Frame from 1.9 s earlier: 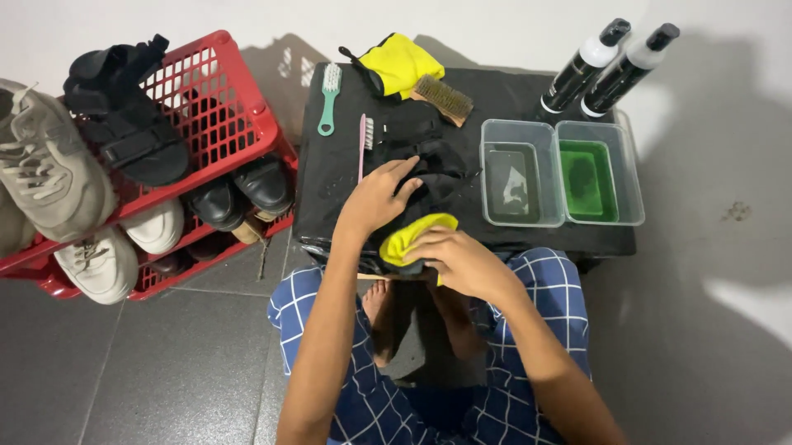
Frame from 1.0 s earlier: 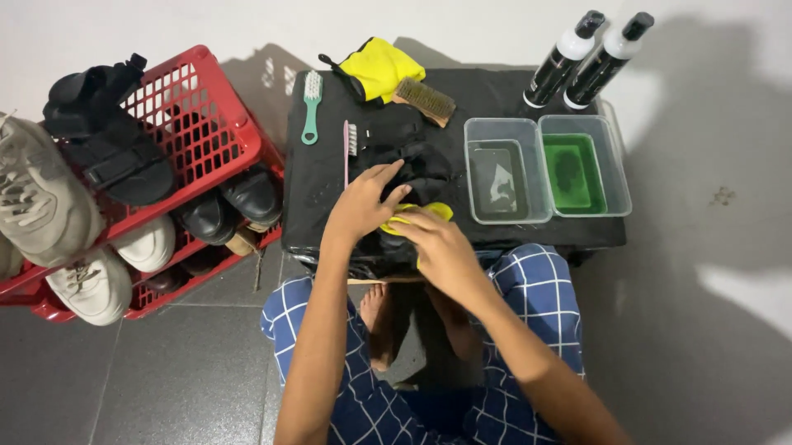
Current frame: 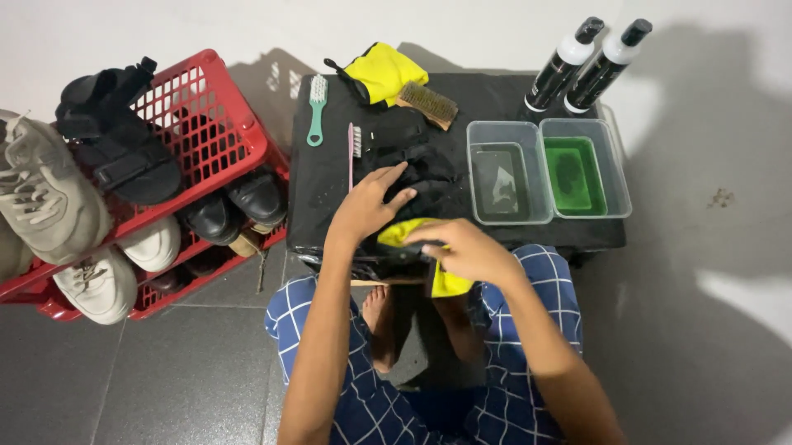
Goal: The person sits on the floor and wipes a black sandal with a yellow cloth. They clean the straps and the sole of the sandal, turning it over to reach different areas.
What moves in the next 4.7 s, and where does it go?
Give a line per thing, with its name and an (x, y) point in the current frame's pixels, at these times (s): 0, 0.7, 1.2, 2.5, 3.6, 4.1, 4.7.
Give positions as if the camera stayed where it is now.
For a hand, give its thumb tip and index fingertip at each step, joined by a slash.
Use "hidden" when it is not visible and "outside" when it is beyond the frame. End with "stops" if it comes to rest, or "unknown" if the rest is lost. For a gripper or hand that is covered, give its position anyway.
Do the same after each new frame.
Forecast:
yellow and grey cloth: (431, 250) (429, 194) (427, 191) (429, 177) (419, 192) (430, 175) (445, 151)
left hand: (412, 193)/(407, 164) (399, 198)/(388, 179) (400, 192)/(391, 180) (395, 182)/(394, 173) (380, 182)/(384, 154) (409, 166)/(402, 154) (400, 177)/(395, 158)
right hand: (425, 253)/(404, 249) (415, 196)/(409, 184) (434, 173)/(427, 163) (420, 175)/(427, 114) (420, 194)/(402, 184) (446, 164)/(429, 138) (460, 127)/(455, 101)

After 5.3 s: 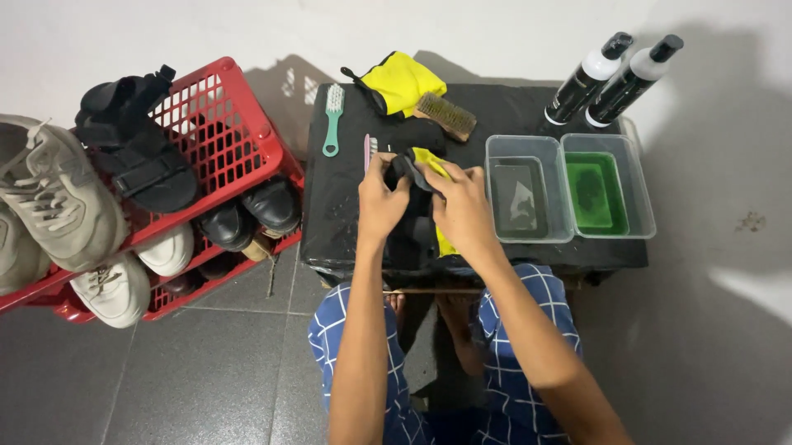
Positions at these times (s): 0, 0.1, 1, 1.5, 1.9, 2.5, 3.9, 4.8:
yellow and grey cloth: (431, 189) (435, 192) (438, 197) (457, 215) (489, 171) (436, 217) stops
left hand: (407, 176)/(402, 163) (403, 174)/(399, 157) (390, 150)/(389, 138) (402, 163)/(397, 149) (410, 182)/(406, 154) (407, 193)/(405, 201) (399, 193)/(398, 181) (398, 191)/(394, 177)
right hand: (437, 197)/(422, 168) (444, 198)/(427, 177) (449, 202)/(424, 186) (458, 189)/(448, 175) (514, 154)/(532, 131) (422, 201)/(415, 187) (410, 191)/(416, 196) (417, 179)/(419, 188)

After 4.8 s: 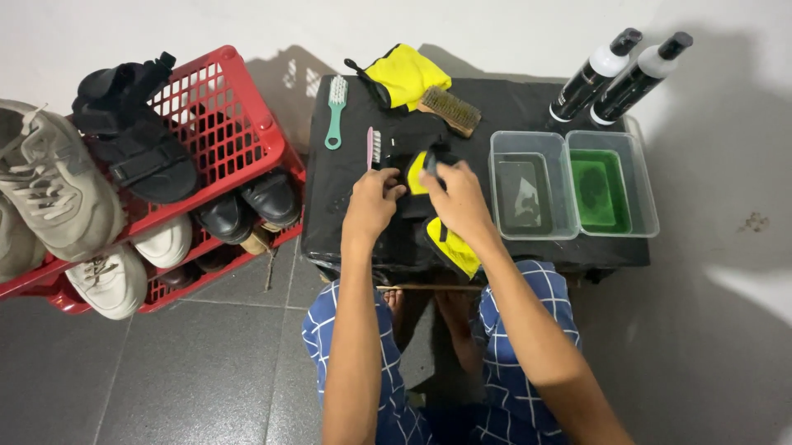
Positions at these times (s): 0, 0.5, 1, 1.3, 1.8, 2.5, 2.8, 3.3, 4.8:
yellow and grey cloth: (441, 215) (440, 216) (448, 195) (452, 197) (445, 191) (448, 197) (448, 194) (447, 205) (460, 196)
left hand: (401, 186)/(397, 172) (397, 184)/(400, 167) (400, 185)/(390, 165) (402, 185)/(390, 166) (402, 181)/(394, 158) (400, 184)/(398, 162) (405, 179)/(396, 162) (392, 188)/(385, 164) (388, 188)/(380, 154)
right hand: (422, 174)/(422, 183) (418, 181)/(424, 190) (413, 180)/(414, 174) (427, 164)/(432, 185) (433, 160)/(433, 180) (422, 186)/(421, 172) (439, 164)/(442, 150) (420, 186)/(419, 171) (438, 183)/(431, 157)

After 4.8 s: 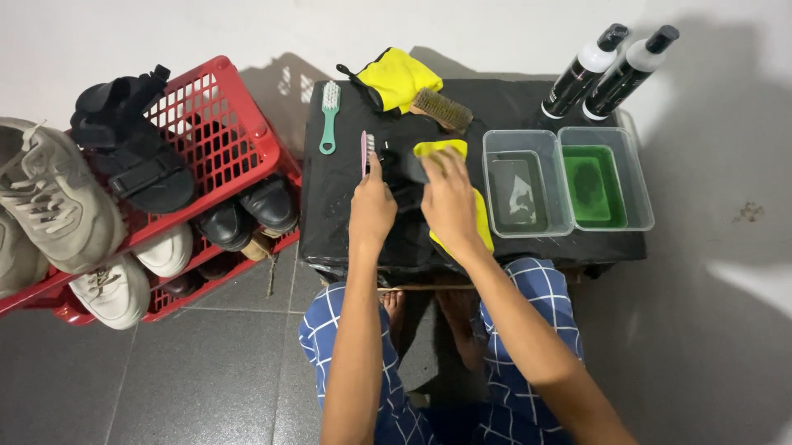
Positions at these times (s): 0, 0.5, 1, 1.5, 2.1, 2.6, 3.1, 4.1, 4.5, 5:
left hand: (382, 190)/(373, 157) (385, 186)/(372, 156) (385, 195)/(374, 157) (383, 187)/(373, 160) (383, 195)/(366, 154) (387, 186)/(371, 156) (397, 183)/(383, 170) (407, 187)/(389, 176) (420, 216)/(392, 175) (424, 216)/(397, 165)
right hand: (431, 183)/(423, 158) (439, 175)/(433, 148) (418, 194)/(395, 177) (417, 193)/(403, 165) (409, 187)/(385, 171) (424, 183)/(405, 162) (424, 170)/(412, 142) (417, 181)/(400, 162) (415, 184)/(403, 158) (430, 160)/(422, 137)

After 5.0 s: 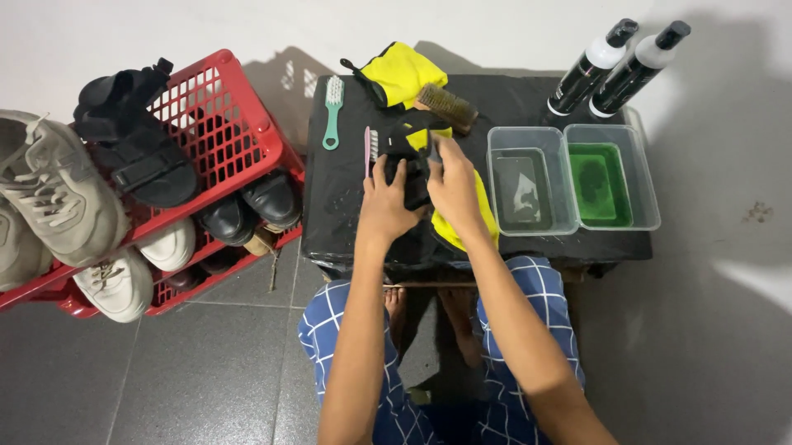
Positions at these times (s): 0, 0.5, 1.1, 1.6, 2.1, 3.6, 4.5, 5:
left hand: (428, 214)/(402, 162) (414, 209)/(402, 167) (410, 205)/(400, 168) (414, 201)/(404, 171) (414, 209)/(400, 172) (415, 214)/(400, 169) (415, 209)/(400, 168) (413, 215)/(401, 168)
right hand: (435, 158)/(427, 134) (422, 169)/(411, 149) (414, 169)/(412, 154) (416, 172)/(408, 155) (423, 175)/(411, 151) (417, 172)/(413, 159) (420, 165)/(412, 144) (425, 176)/(420, 154)

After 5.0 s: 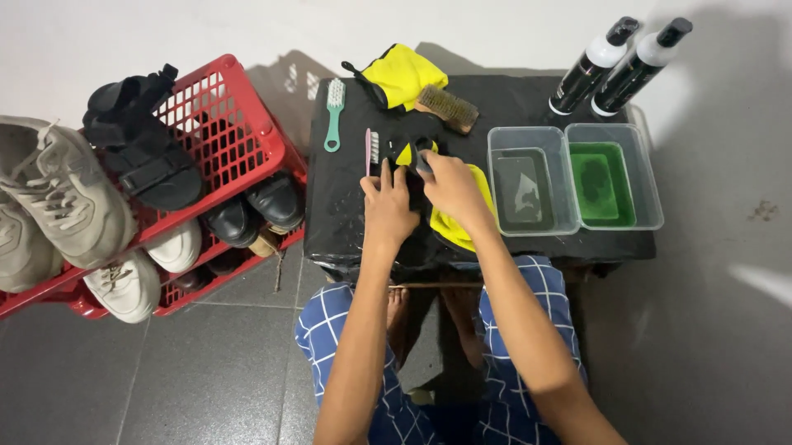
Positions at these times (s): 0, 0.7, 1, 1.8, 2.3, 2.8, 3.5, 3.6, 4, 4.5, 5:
yellow and grey cloth: (455, 198) (433, 175) (431, 173) (432, 163) (431, 156) (450, 128) (424, 161) (426, 161) (458, 106) (427, 146) (434, 157)
left hand: (414, 216)/(401, 169) (414, 213)/(401, 176) (412, 214)/(401, 177) (408, 212)/(401, 163) (406, 215)/(401, 164) (433, 209)/(402, 164) (424, 208)/(404, 183) (426, 209)/(405, 183) (433, 210)/(401, 166) (433, 210)/(400, 164) (415, 215)/(399, 168)
right hand: (425, 177)/(420, 154) (411, 181)/(407, 150) (406, 187)/(421, 151) (442, 141)/(440, 136) (439, 140)/(444, 129) (478, 125)/(495, 97) (400, 180)/(439, 174) (400, 182)/(438, 172) (447, 139)/(469, 127) (431, 173)/(421, 146) (421, 164)/(430, 126)

